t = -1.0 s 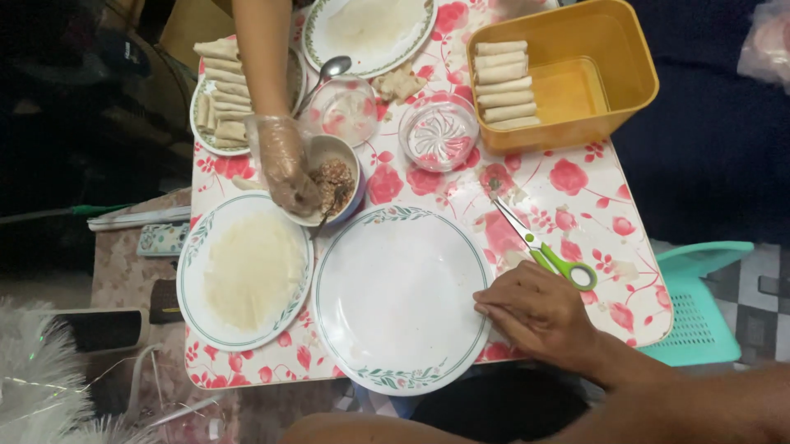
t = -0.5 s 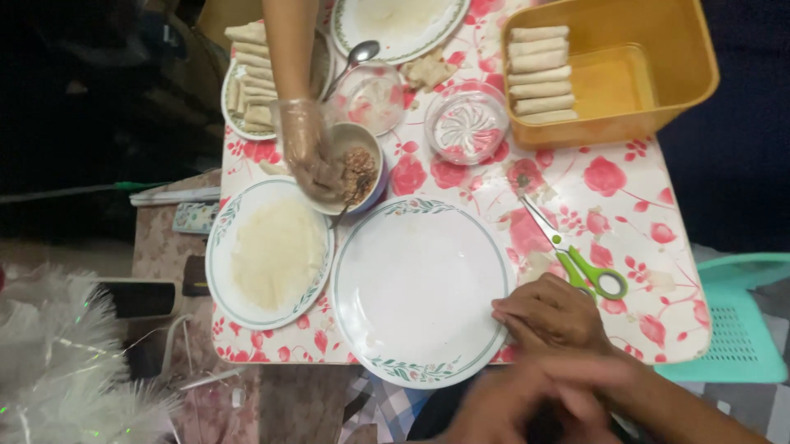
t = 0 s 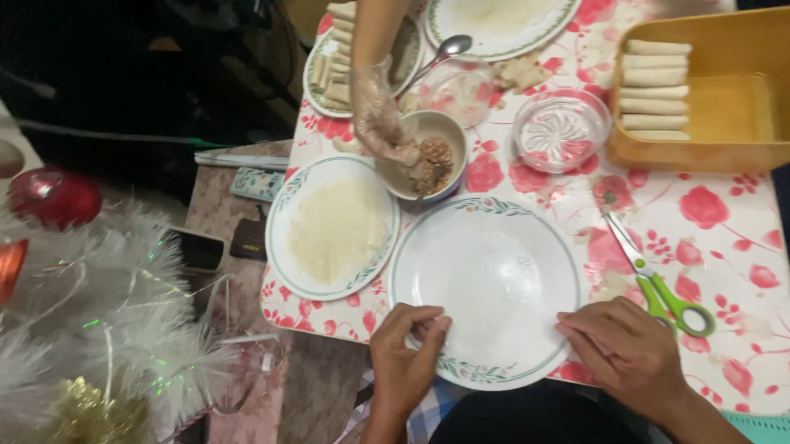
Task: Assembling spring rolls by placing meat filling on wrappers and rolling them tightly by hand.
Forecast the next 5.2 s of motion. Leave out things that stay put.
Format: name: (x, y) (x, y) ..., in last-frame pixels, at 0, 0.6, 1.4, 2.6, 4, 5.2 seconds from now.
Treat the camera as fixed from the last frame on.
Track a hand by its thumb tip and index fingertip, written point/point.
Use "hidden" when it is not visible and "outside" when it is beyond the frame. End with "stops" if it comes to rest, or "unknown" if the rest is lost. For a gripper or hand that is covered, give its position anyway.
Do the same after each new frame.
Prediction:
left hand: (445, 321)/(444, 312) (304, 225)/(286, 207) (293, 207)/(293, 205) (300, 203)/(283, 188) (448, 317)/(443, 315) (445, 289)/(432, 274)
right hand: (564, 326)/(564, 320) (563, 314)/(561, 306) (564, 315)/(561, 308) (561, 322)/(560, 311) (632, 316)/(631, 304) (633, 311)/(640, 298)

